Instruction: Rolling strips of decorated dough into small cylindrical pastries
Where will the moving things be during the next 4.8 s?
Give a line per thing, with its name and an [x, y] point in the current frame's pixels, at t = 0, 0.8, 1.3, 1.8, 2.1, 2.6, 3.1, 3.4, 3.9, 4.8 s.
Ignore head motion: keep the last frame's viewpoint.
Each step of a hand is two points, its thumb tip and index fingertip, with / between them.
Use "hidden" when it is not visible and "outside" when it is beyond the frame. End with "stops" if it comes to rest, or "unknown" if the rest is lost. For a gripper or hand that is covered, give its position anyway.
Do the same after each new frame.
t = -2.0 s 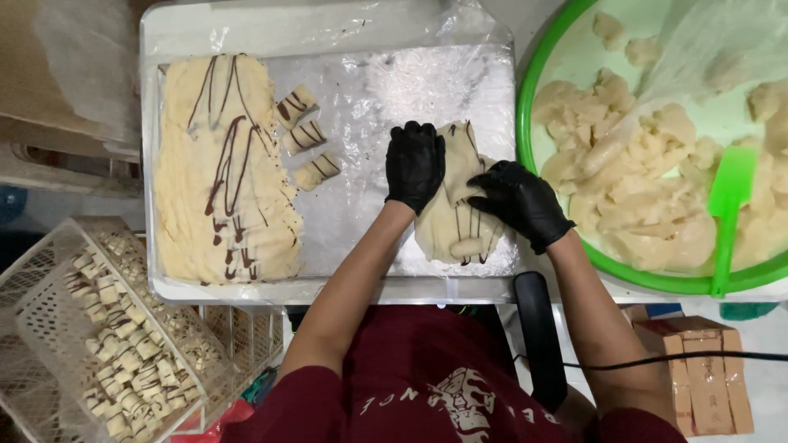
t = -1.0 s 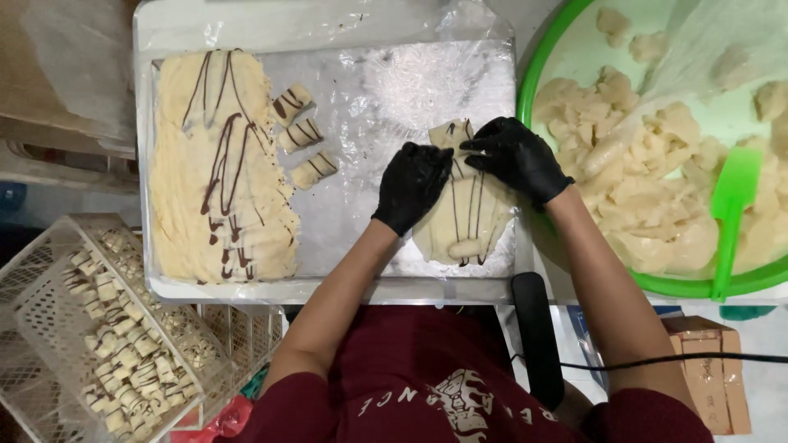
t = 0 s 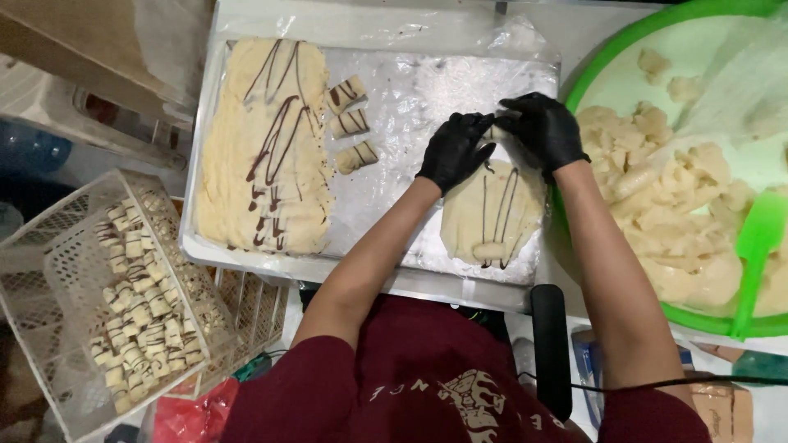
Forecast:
chocolate-striped dough strip rolled into a pastry: [495, 129] [389, 112] [383, 117] stops
round chocolate-striped dough sheet rolled into a pastry: [492, 213] [492, 213] [496, 208] [499, 201] [500, 201] [495, 195] [498, 197] [502, 196] [501, 199] [481, 199]
left hand: [494, 146]/[496, 118] [392, 129]/[401, 97] [489, 261]/[488, 248] [491, 251]/[492, 231] [481, 230]/[482, 224] [479, 246]/[484, 224] [494, 265]/[487, 228] [491, 266]/[489, 226] [502, 270]/[495, 227] [486, 273]/[477, 259]
right hand: [495, 123]/[499, 105] [525, 240]/[525, 230] [495, 257]/[501, 244] [502, 243]/[499, 224] [498, 238]/[500, 212] [506, 218]/[517, 192] [486, 261]/[510, 219] [486, 264]/[505, 221] [504, 249]/[510, 217] [479, 268]/[486, 236]

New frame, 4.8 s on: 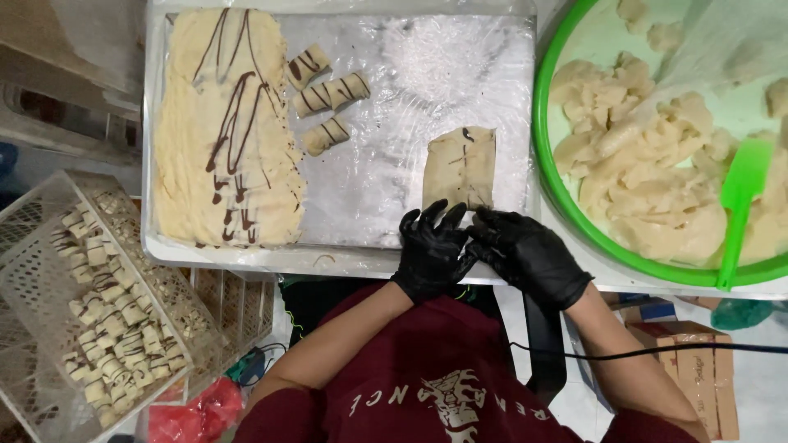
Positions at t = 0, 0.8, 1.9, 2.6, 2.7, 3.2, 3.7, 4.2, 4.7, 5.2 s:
left hand: [473, 248]/[462, 234] [479, 211]/[473, 207] [461, 157]/[450, 146] [465, 190]/[477, 176] [464, 195]/[474, 180] [416, 204]/[410, 191] [447, 170]/[425, 166] [442, 154]/[432, 148] [455, 185]/[461, 168] [465, 142]/[445, 141]
right hand: [464, 243]/[469, 209] [475, 141]/[490, 127] [480, 203]/[486, 200] [478, 214]/[484, 204] [480, 213]/[485, 202] [473, 200]/[483, 197] [426, 208]/[441, 217] [440, 214]/[455, 217] [473, 218]/[492, 219] [482, 196]/[507, 196]

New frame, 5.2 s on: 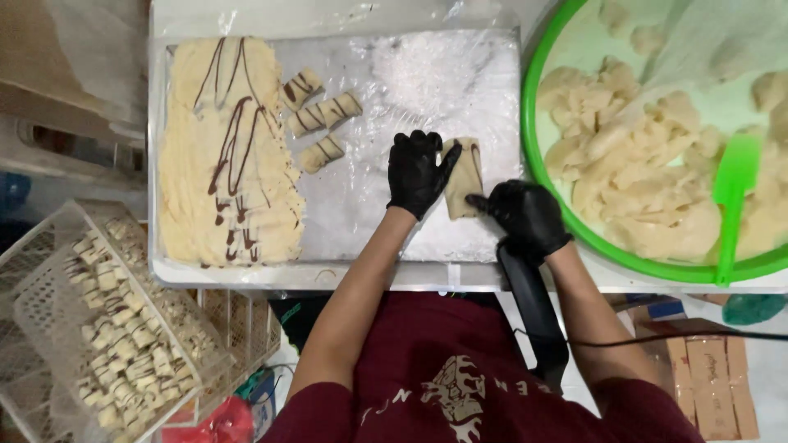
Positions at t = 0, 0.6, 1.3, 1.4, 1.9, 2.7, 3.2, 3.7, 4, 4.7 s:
round chocolate-striped dough sheet rolled into a pastry: [463, 178] [457, 177] [462, 175] [462, 175] [464, 175] [464, 172] [468, 179] [462, 169] [465, 170] [471, 152]
left hand: [457, 151]/[438, 151] [428, 148]/[426, 134] [465, 216]/[462, 194] [464, 216]/[463, 196] [473, 214]/[473, 194] [480, 215]/[476, 211] [455, 185]/[461, 171] [464, 206]/[461, 184] [468, 204]/[468, 185] [469, 168]/[468, 144]
right hand: [477, 202]/[502, 201] [469, 202]/[501, 200] [476, 216]/[485, 193] [480, 223]/[483, 199] [485, 193]/[497, 178] [472, 222]/[475, 201] [468, 219]/[477, 195] [475, 195]/[477, 180] [476, 197]/[478, 178] [469, 144]/[473, 136]

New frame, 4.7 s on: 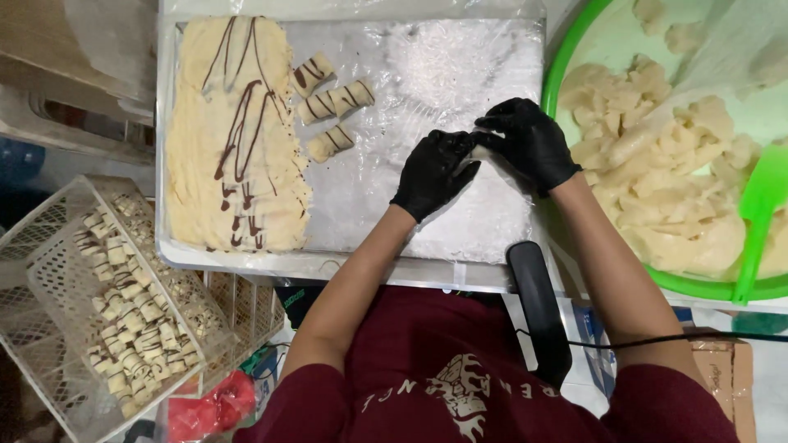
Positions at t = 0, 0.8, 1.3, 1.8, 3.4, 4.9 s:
chocolate-striped dough strip rolled into a pastry: [353, 96] [353, 96] [353, 96] [353, 96] [353, 96] [331, 98]
round chocolate-striped dough sheet rolled into a pastry: [480, 148] [485, 115] [256, 141] hidden hidden hidden
left hand: [478, 164]/[478, 139] [483, 123]/[483, 101] [261, 162]/[238, 135] [141, 267]/[119, 270] [170, 332]/[121, 335] [157, 352]/[112, 353]
right hand: [479, 140]/[484, 131] [480, 122]/[476, 103] unknown

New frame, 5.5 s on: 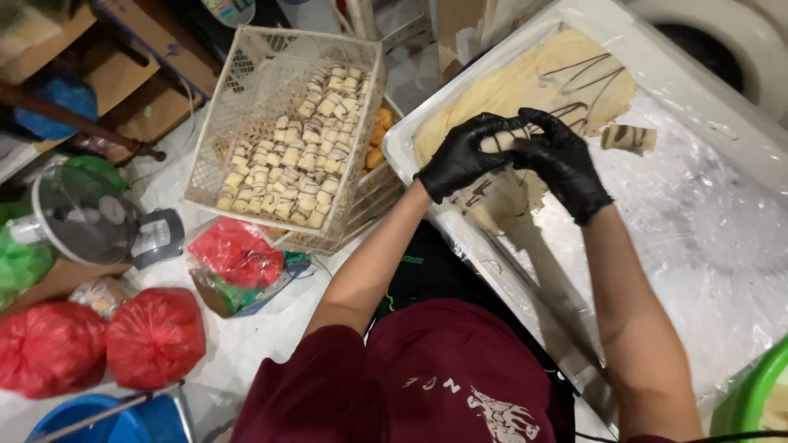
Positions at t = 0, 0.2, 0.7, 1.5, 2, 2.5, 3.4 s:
chocolate-striped dough strip rolled into a pastry: [523, 135] [430, 136] hidden hidden hidden hidden hidden
small pastry roll with thick chocolate stripes: [629, 139] [629, 139] [634, 144] [512, 162] [303, 151] hidden hidden
small chocolate-striped pastry roll: [495, 143] [415, 142] hidden hidden hidden hidden hidden
left hand: [515, 159]/[517, 125] [438, 145]/[433, 117] [273, 196]/[260, 176] [517, 181]/[508, 126] [312, 156]/[301, 139] [255, 187]/[247, 169] [482, 149]/[489, 142]
right hand: [518, 143]/[527, 113] [568, 142]/[560, 129] [631, 153]/[642, 150] [536, 166]/[545, 141] [577, 190]/[562, 188] [574, 203]/[575, 200] [521, 158]/[521, 157]

